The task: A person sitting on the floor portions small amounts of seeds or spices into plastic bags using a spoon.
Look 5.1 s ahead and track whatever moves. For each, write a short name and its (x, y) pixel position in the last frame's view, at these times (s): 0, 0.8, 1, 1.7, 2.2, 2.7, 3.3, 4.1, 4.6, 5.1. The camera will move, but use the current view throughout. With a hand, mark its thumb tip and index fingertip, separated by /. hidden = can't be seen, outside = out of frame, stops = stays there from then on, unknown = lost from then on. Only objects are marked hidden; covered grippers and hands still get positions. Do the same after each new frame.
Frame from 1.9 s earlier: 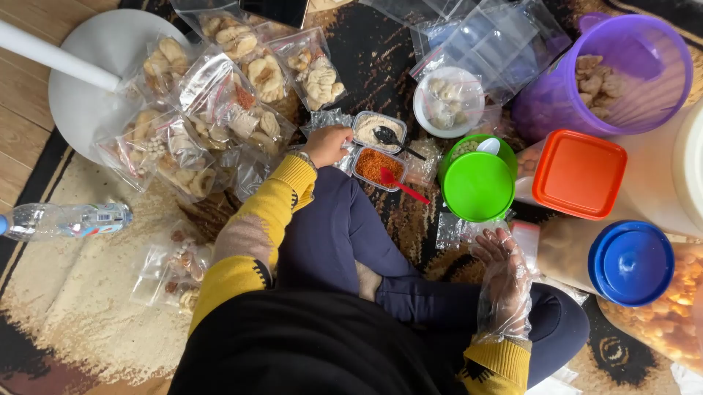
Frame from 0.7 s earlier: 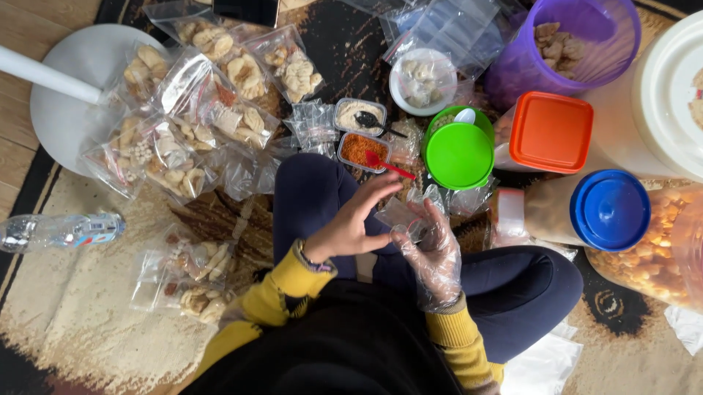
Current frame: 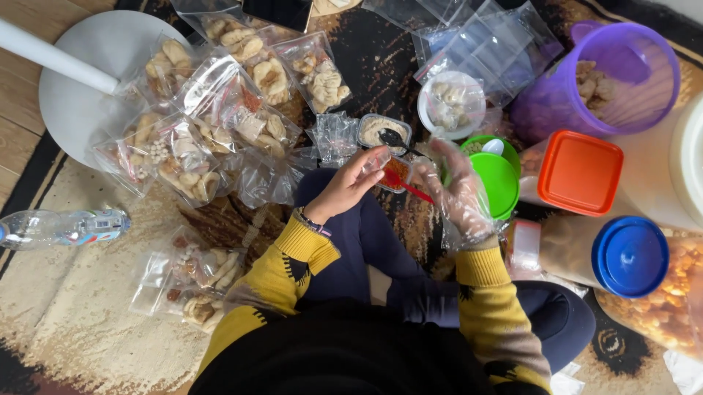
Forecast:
small clear zip bag for pale seasoning: (379, 162) (351, 133) (349, 133) (351, 122) (352, 129) (359, 130) (363, 130) (370, 129) stops
small black spoon: (398, 142) (395, 137) (396, 139) (387, 129) (392, 128) (399, 138) (400, 132) (385, 123) (372, 115) (372, 103)
left hand: (383, 173)/(386, 146) (366, 141)/(356, 108) (369, 141)/(359, 113) (364, 126)/(356, 107) (370, 129)/(359, 110) (372, 133)/(365, 112) (370, 136)/(367, 114) (376, 138)/(372, 114) (382, 131)/(373, 108) (381, 128)/(373, 109)
right hand: (415, 166)/(432, 137) (402, 151)/(414, 136) (411, 146)/(414, 140) (397, 134)/(402, 122) (412, 130)/(411, 128) (422, 137)/(421, 138) (436, 136)/(432, 141) (422, 112)/(418, 120) (376, 100)/(379, 92) (386, 103)/(391, 98)

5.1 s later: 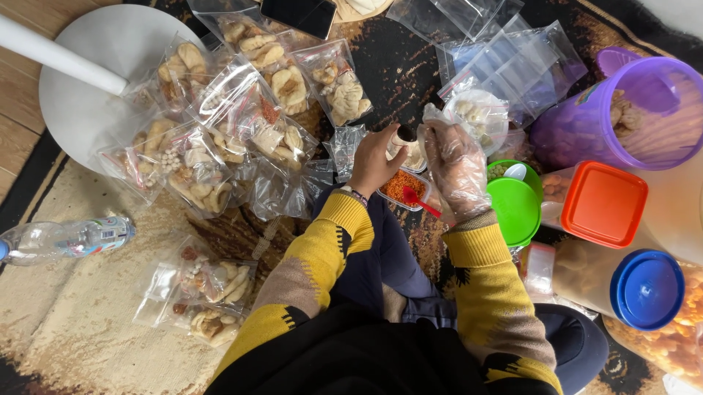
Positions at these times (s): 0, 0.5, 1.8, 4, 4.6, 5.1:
small clear zip bag for pale seasoning: (397, 146) (385, 143) (455, 263) (472, 228) (486, 245) (482, 250)
small black spoon: (412, 134) (421, 153) (416, 160) stops
left hand: (406, 148)/(399, 128) (387, 130)/(383, 119) (441, 258)/(443, 246) unknown
right hand: (424, 132)/(429, 127) (440, 148)/(438, 147) (490, 263)/(485, 250) (492, 251)/(500, 227) (507, 246)/(498, 237) (491, 270)/(498, 256)

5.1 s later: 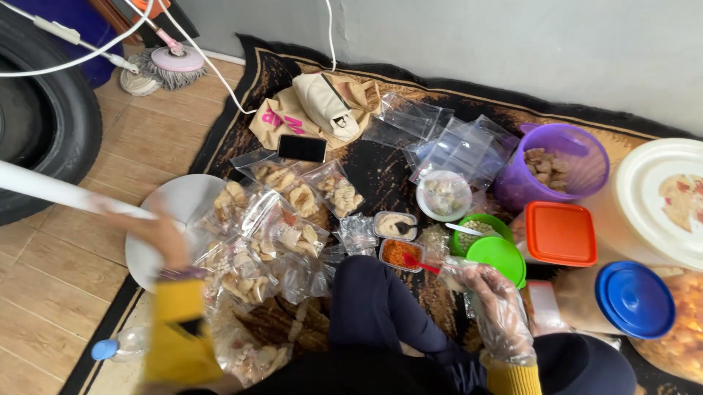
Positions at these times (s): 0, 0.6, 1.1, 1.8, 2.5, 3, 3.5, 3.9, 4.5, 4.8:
small clear zip bag for pale seasoning: (455, 273) (484, 304) (469, 307) (468, 312) (466, 312) (459, 314) (456, 315) (447, 308) (445, 302) (445, 302)
round green lid: (495, 262) (495, 262) (495, 262) (495, 262) (495, 262) (495, 262) (495, 262) (495, 262) (491, 264) (485, 245)
left hand: (140, 194)/(105, 201) (478, 308)/(475, 294) (462, 310)/(458, 305) (464, 312)/(461, 309) (460, 310)/(457, 311) (455, 308)/(455, 307) (451, 309)/(452, 310) (447, 303)/(444, 305) (439, 298)/(442, 289) (426, 286)/(429, 277)
right hand: (468, 287)/(466, 274) (492, 303)/(490, 301) (473, 301)/(481, 301) (469, 315)/(473, 315) (466, 321)/(467, 320) (466, 319)/(468, 320) (455, 315)/(457, 313) (477, 314)/(484, 301) (484, 295)/(489, 273) (480, 275)/(481, 259)

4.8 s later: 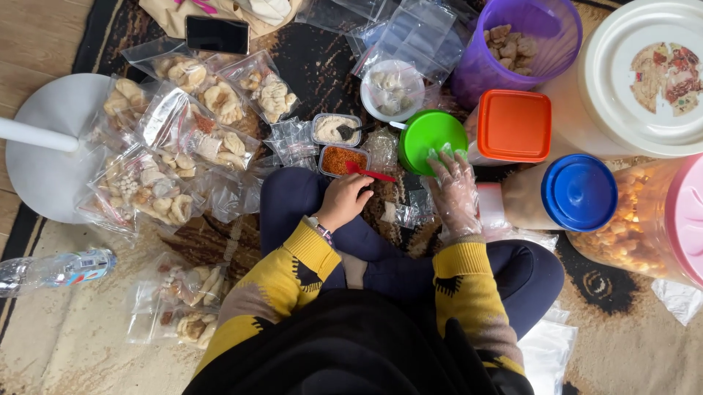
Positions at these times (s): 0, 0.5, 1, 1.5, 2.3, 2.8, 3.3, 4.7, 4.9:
small empty clear zip bag: hidden hidden hidden (445, 192) (422, 213) (415, 213) (411, 212) (416, 218) (416, 217)
left hand: (369, 193)/(372, 183) (425, 220)/(430, 211) (438, 208)/(450, 196) (445, 212)/(444, 201) (417, 213)/(421, 205) (413, 216)/(410, 205) (407, 211)/(408, 208) (409, 217)/(409, 214) (409, 216)/(409, 214)
right hand: (427, 178)/(429, 160) (522, 205)/(527, 188) (546, 214)/(537, 194) (525, 209)/(521, 192) (414, 208)/(420, 204) (411, 214)/(416, 210) (404, 219)/(413, 208) (411, 219)/(410, 219) (410, 219)/(408, 221)

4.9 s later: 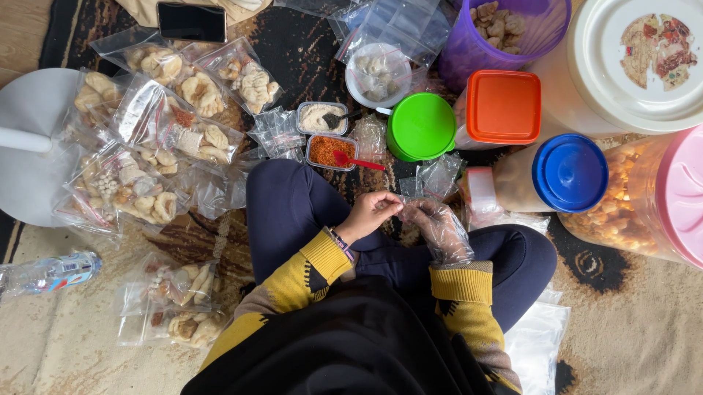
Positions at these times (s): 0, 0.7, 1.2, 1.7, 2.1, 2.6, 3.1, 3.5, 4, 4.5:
right hand: (401, 209)/(400, 211) (394, 216)/(397, 210) (390, 219)/(395, 209) (394, 219)/(398, 210) stops

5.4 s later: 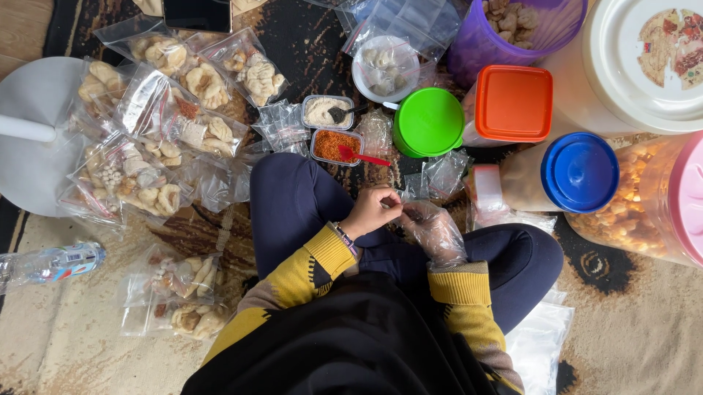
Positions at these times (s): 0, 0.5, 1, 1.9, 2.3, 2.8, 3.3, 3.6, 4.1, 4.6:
small empty clear zip bag: (404, 203) (403, 202) (405, 200) (406, 201) (408, 200) (408, 203) (409, 211) (408, 211) (391, 194) (384, 180)
left hand: (403, 207)/(400, 205) (397, 204)/(394, 205) (383, 197)/(380, 176) unknown
right hand: (396, 213)/(400, 207) (402, 208)/(404, 207) (407, 206)/(411, 202) (406, 211)/(408, 205) (404, 209)/(406, 205) (404, 210)/(406, 206) (410, 209)/(409, 207) (406, 211)/(407, 206) (417, 177)/(429, 163) (428, 157)/(436, 154)

